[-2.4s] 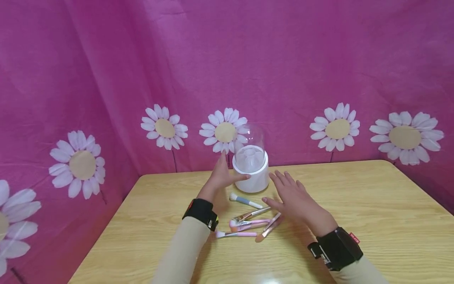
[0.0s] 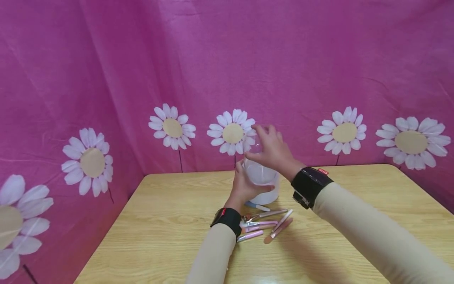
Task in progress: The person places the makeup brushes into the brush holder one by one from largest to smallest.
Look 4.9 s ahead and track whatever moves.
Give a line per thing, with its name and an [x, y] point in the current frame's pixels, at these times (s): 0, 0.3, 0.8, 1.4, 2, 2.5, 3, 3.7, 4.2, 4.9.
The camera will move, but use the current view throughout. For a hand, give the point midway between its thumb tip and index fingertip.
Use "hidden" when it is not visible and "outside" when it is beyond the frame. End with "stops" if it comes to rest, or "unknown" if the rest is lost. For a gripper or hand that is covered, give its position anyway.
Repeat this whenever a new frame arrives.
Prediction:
clear plastic dome lid: [260, 151] [261, 146] [273, 138] [298, 144] [307, 164] [305, 175] stops
right hand: [251, 140] [254, 134] [267, 123] [290, 130] [300, 148] [297, 159] stops

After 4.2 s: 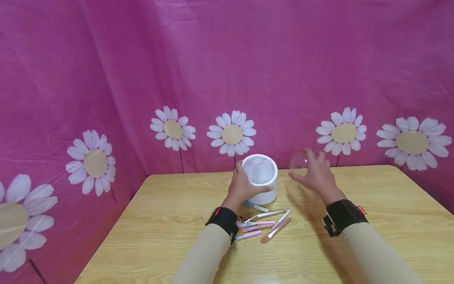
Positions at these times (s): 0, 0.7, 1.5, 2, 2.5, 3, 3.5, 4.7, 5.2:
slim gold makeup brushes: [265, 215] [265, 215] [265, 215] [265, 215] [254, 217] [256, 213] [268, 196] [264, 147] [264, 146]
left hand: [257, 171] [251, 175] [250, 173] [251, 175] [251, 173] [250, 173] [251, 177] stops
right hand: [295, 162] [296, 162] [297, 157] [262, 193] [265, 213] [264, 211] [274, 195] [265, 151] [264, 149]

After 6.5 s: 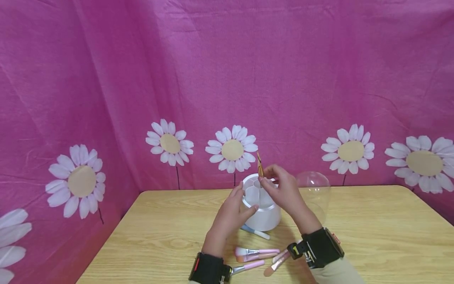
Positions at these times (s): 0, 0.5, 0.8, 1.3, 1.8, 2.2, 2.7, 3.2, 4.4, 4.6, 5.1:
white round brush holder: [260, 203] [261, 203] [261, 203] [261, 203] [261, 203] [261, 203] [260, 200] [254, 198] [251, 197] stops
slim gold makeup brushes: [260, 174] [261, 178] [261, 179] [261, 180] [258, 183] [258, 184] [250, 182] stops
right hand: [263, 175] [263, 179] [263, 180] [264, 182] [264, 183] [264, 184] [266, 190] [263, 224] [269, 228] stops

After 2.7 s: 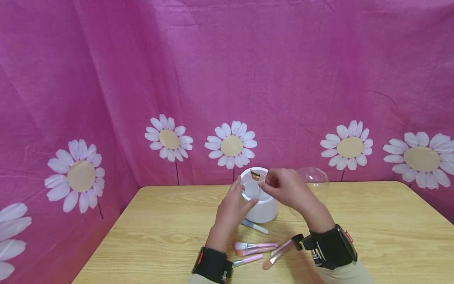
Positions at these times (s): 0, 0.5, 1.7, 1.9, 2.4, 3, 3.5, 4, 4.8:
white round brush holder: [259, 196] [254, 194] [250, 193] [250, 193] [250, 193] [250, 193] [251, 195] stops
blue and white makeup brush: [254, 226] [254, 226] [255, 227] [255, 227] [256, 227] [271, 203] [269, 179] [272, 173] [272, 170]
left hand: [253, 192] [249, 190] [246, 189] [246, 189] [246, 189] [246, 190] [246, 191] [246, 186] [242, 186]
right hand: [265, 185] [262, 219] [268, 224] [266, 223] [266, 224] [276, 205] [272, 184] [273, 176] [274, 170]

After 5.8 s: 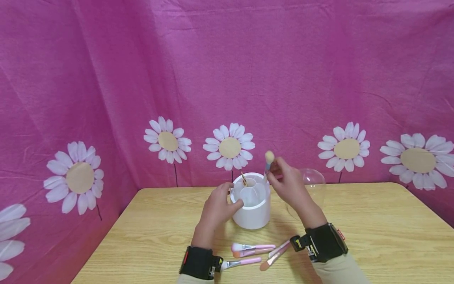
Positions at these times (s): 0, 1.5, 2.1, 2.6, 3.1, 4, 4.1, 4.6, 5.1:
blue and white makeup brush: [267, 170] [263, 181] [262, 181] [262, 181] [262, 182] [261, 182] [261, 182] [253, 177] [253, 177]
right hand: [270, 169] [265, 181] stops

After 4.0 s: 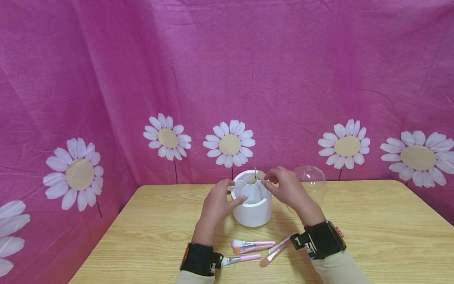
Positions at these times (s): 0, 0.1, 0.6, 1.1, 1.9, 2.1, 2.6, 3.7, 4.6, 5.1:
blue and white makeup brush: [262, 179] [262, 179] [253, 174] stops
pink makeup brush with pink-white bristles: [253, 244] [253, 244] [253, 244] [253, 244] [253, 244] [253, 244] [253, 241] [253, 227] [251, 201] [254, 184]
right hand: [265, 180] [265, 180] [267, 179] [267, 181] [262, 226] [260, 233] [259, 236] [259, 225] [254, 202] [256, 185]

